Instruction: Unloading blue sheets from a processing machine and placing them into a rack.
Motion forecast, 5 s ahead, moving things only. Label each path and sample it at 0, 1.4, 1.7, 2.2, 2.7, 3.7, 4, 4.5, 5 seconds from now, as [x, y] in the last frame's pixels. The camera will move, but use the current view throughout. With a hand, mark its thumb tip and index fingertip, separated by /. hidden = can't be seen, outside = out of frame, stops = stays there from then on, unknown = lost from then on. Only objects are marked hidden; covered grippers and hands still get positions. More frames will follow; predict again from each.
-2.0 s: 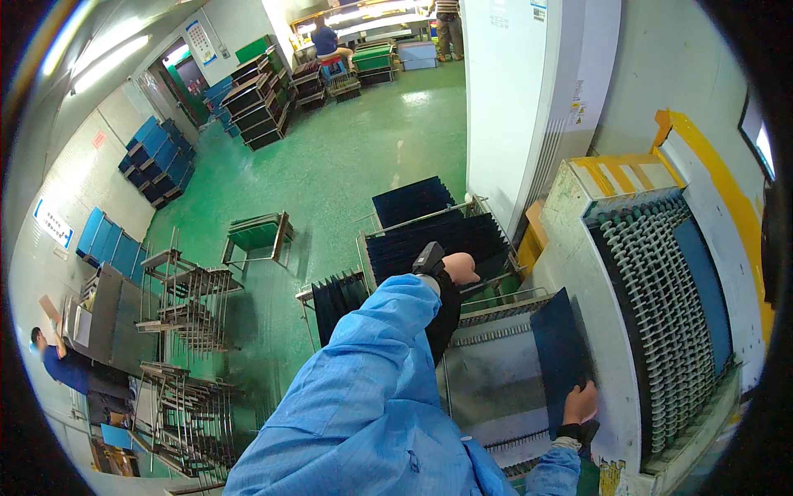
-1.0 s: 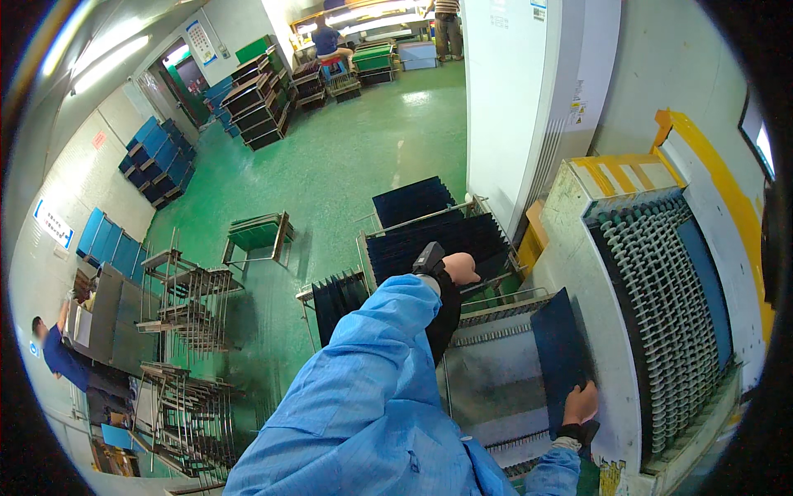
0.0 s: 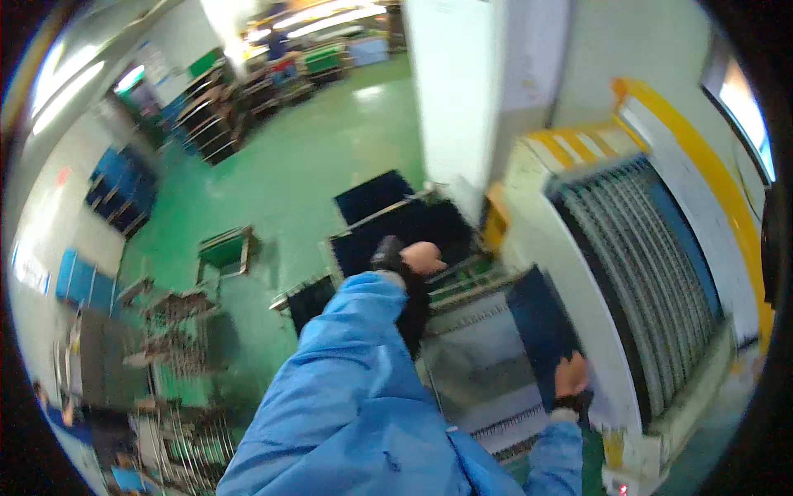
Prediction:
blue sheet: [545, 332] [665, 290] [661, 282] stops
slotted metal rack: [486, 370] [486, 370] [486, 370] [486, 370] [486, 370] [483, 365] [488, 372] [479, 382] [483, 386]
left hand: [445, 267]/[432, 266] [441, 266]/[431, 270] [443, 266]/[432, 270] [435, 267]/[423, 271] [429, 269]/[417, 273] [392, 280]/[383, 283] [436, 311]/[430, 294] [462, 308]/[456, 289] [465, 312]/[458, 293]
right hand: [566, 363]/[574, 360] [651, 324]/[648, 321] [645, 305]/[632, 300] [638, 311]/[631, 308] [460, 413]/[462, 418] [435, 440]/[443, 447] [426, 447]/[429, 458] [431, 444]/[423, 449] [420, 447]/[419, 451]

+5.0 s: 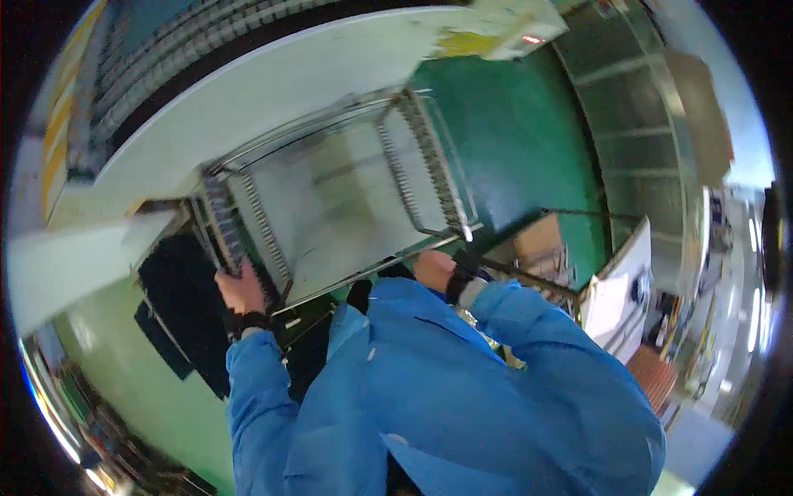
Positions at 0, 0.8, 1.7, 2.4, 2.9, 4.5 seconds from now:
slotted metal rack: [337, 198] [342, 205] [335, 206] [325, 202] [332, 208] [321, 240]
left hand: [243, 262]/[224, 273] [235, 262]/[213, 267] [233, 269]/[211, 267] [230, 260]/[219, 262] [236, 272]/[220, 275] [309, 308]/[296, 320]
right hand: [418, 268]/[423, 268] [399, 268]/[404, 270] [386, 261]/[390, 258] [379, 252]/[390, 252] [398, 262]/[407, 265] [348, 113]/[348, 108]

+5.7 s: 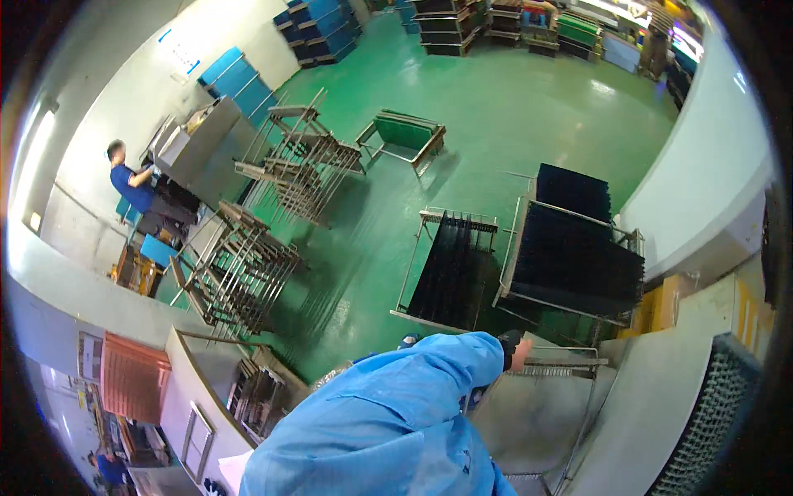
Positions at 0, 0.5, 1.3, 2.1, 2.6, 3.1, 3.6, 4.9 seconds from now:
slotted metal rack: [535, 422] [493, 388] [351, 256] [234, 249] [174, 231] [166, 230] [190, 252] [191, 260]
left hand: [518, 363]/[519, 349] [452, 337]/[447, 324] [282, 283]/[290, 295] [212, 311]/[219, 315] [159, 293]/[163, 296] [147, 281]/[151, 285] [165, 290]/[169, 293] [169, 299]/[168, 301]
right hand: [550, 494]/[549, 492] [548, 440]/[545, 441] [502, 262]/[490, 279] [293, 178]/[299, 196] [211, 177]/[215, 185] [195, 187]/[200, 191] [213, 217]/[220, 215] [224, 217]/[226, 211]

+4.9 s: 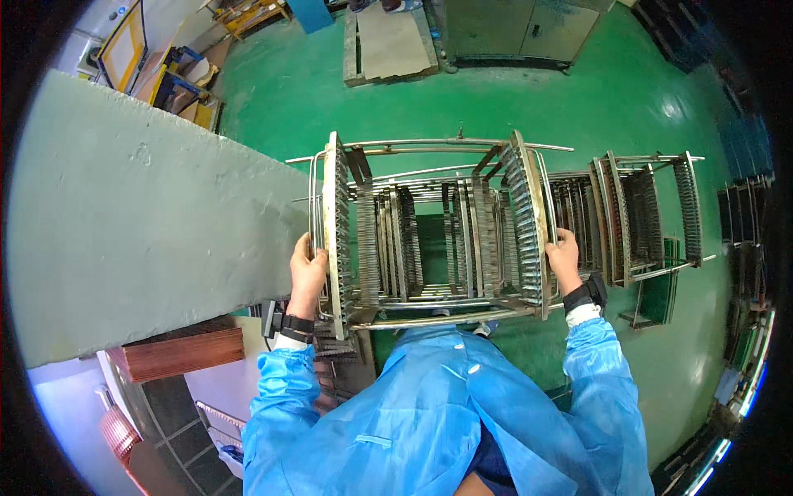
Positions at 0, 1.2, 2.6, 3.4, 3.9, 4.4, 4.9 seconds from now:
slotted metal rack: [434, 231] [439, 236] [461, 226] [480, 232] [469, 252] [443, 240] [437, 239]
slotted metal rack with long rods: [434, 236] [436, 237] [454, 226] [466, 232] [457, 252] [444, 241] [438, 241]
left hand: [322, 249]/[314, 234] [345, 240]/[332, 224] [374, 244]/[348, 216] [429, 275]/[393, 231] [384, 337]/[339, 291] [329, 260]/[320, 243] [329, 257]/[321, 243]
right hand: [549, 243]/[557, 229] [550, 254]/[557, 250] [554, 258]/[549, 258] [550, 259]/[541, 260] [564, 259]/[556, 260] [561, 265]/[562, 267] [551, 277]/[553, 281]

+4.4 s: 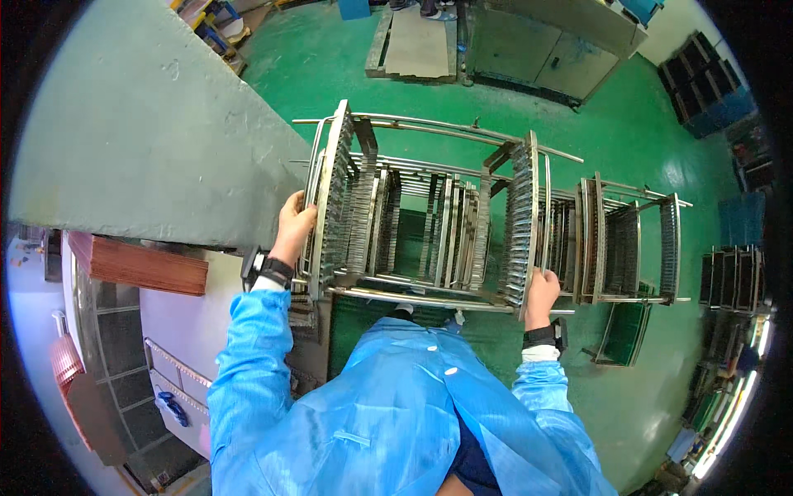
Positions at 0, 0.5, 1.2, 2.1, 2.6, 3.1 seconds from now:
slotted metal rack: [428, 213] [421, 216] [417, 219] [459, 253] stops
slotted metal rack with long rods: [428, 218] [420, 220] [416, 224] [456, 256] stops
left hand: [315, 209]/[310, 193] [314, 213]/[310, 199] [315, 206]/[308, 193] [364, 209]/[358, 185] [489, 380]/[494, 369] [503, 422]/[500, 414]
right hand: [536, 269]/[536, 272] [524, 281]/[525, 286] [520, 274]/[522, 283] [520, 366]/[515, 364] [406, 478]/[398, 476] [396, 460]/[392, 456]

